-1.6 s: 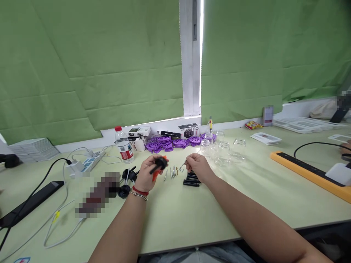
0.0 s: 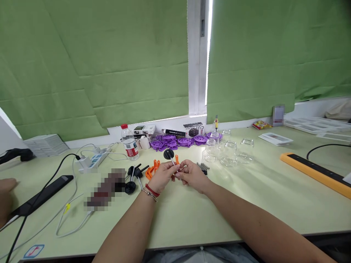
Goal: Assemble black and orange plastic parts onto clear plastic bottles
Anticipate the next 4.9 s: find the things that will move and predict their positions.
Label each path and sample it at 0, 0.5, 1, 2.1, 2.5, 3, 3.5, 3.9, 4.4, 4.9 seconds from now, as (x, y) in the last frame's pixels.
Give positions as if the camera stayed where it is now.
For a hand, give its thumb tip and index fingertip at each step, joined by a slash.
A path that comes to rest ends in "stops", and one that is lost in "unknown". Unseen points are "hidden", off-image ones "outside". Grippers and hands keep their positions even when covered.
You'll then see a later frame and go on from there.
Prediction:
black sprayer head with tube: (168, 154) (189, 158) (183, 163) (143, 177) (143, 178) (142, 180) (146, 178) (148, 176) (153, 173) (157, 153)
orange plastic lever: (177, 161) (187, 176) (149, 180) (163, 182) stops
left hand: (180, 165)/(180, 172) (191, 185)/(186, 189) (148, 167)/(146, 166) (143, 178)/(142, 178) (150, 178)/(151, 176) (173, 194)/(174, 197) (143, 184)/(148, 177) (143, 180)/(150, 178) (151, 178)/(155, 166) (167, 153)/(159, 149)
right hand: (176, 175)/(180, 170) (187, 158)/(189, 155) (180, 169)/(182, 163) (183, 201)/(178, 201) (186, 208)/(184, 213) (183, 210)/(182, 216) (184, 209)/(183, 215) (184, 208)/(183, 215) (185, 208)/(184, 213) (189, 171)/(185, 173)

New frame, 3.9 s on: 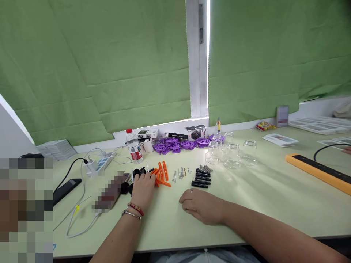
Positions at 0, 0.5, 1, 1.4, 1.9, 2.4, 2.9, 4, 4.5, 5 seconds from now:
black sprayer head with tube: (153, 178) (157, 175) (160, 156) (166, 166) (168, 163) (168, 166) stops
left hand: (148, 182)/(154, 180) (155, 180)/(159, 168) (170, 156)/(162, 152) (170, 158)/(166, 160) (172, 156)/(169, 156) (173, 161)/(171, 160) stops
right hand: (188, 210)/(187, 216) (188, 209)/(188, 214) (192, 173)/(188, 175) (189, 175)/(186, 176) (191, 156)/(192, 157) (192, 157)/(194, 159) (192, 158)/(194, 159) (192, 159)/(197, 165) (191, 158)/(194, 164) (192, 160)/(191, 159)

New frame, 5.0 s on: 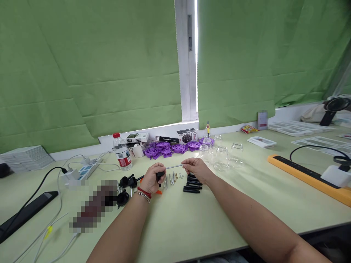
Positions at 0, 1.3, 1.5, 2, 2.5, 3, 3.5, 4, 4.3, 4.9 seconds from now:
right hand: (183, 166)/(183, 164) (183, 164)/(186, 171) (183, 161)/(184, 169) (182, 167)/(182, 165) (183, 165)/(183, 168) (183, 162)/(184, 170) (183, 162)/(187, 171) (183, 165)/(185, 168) stops

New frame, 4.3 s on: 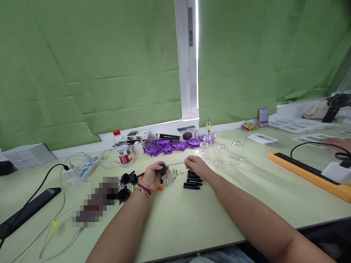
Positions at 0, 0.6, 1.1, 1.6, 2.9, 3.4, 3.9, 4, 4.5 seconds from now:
black sprayer head with tube: (162, 170) (162, 170) (162, 169) (162, 168) (161, 169) (158, 170) (146, 189) (144, 198) (138, 198)
left hand: (162, 169)/(164, 165) (163, 166)/(162, 165) (163, 165)/(162, 164) (163, 165)/(162, 164) (163, 166)/(162, 164) (161, 164)/(161, 164) (140, 167)/(137, 169) (136, 176)/(134, 174) (136, 179)/(136, 177)
right hand: (184, 161)/(187, 166) (184, 161)/(186, 165) (184, 161)/(185, 165) (184, 162)/(186, 164) (184, 162)/(187, 168) (182, 164)/(184, 169) (173, 185)/(174, 190) (169, 190)/(172, 196) (162, 196)/(166, 199)

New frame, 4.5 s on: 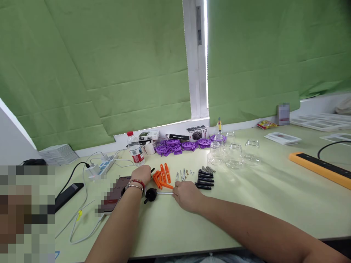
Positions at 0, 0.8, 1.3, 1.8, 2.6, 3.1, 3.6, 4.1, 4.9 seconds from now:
black sprayer head with tube: (151, 194) (153, 194) (132, 212) (131, 209) (130, 204) stops
black sprayer head with tube: (150, 174) (151, 166) (141, 159) (149, 163) (162, 163) (168, 170) (163, 172) (170, 186) (171, 183)
left hand: (148, 177)/(149, 175) (150, 170)/(151, 161) (146, 164)/(145, 153) (159, 167)/(154, 159) (168, 163)/(165, 161) (178, 168)/(174, 168) (169, 169)/(167, 172) (174, 178)/(172, 178) (178, 177)/(174, 179)
right hand: (174, 194)/(178, 197) (178, 196)/(179, 197) (163, 200)/(161, 202) (175, 183)/(172, 184) (188, 172)/(188, 174) (190, 179)/(192, 181) (194, 167)/(196, 167) (196, 176)/(197, 174) (197, 175)/(198, 175)

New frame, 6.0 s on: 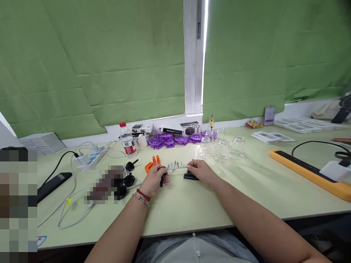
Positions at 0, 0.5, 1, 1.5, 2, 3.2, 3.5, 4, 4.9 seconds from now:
black sprayer head with tube: (162, 172) (163, 172) (163, 173) (162, 172) (162, 172) (162, 172) (162, 173) (147, 188) (129, 195)
left hand: (169, 168)/(166, 169) (169, 169)/(166, 170) (169, 169)/(167, 170) (167, 167)/(165, 169) (168, 168)/(165, 169) (168, 168)/(166, 170) (168, 169)/(166, 171) (155, 189)/(150, 191) (133, 180)/(128, 179)
right hand: (187, 166)/(188, 169) (187, 165)/(190, 172) (186, 164)/(190, 170) (186, 165)/(187, 168) (186, 165)/(187, 168) (186, 166)/(188, 171) (186, 166)/(189, 172) (180, 180)/(182, 185) (181, 178)/(184, 184)

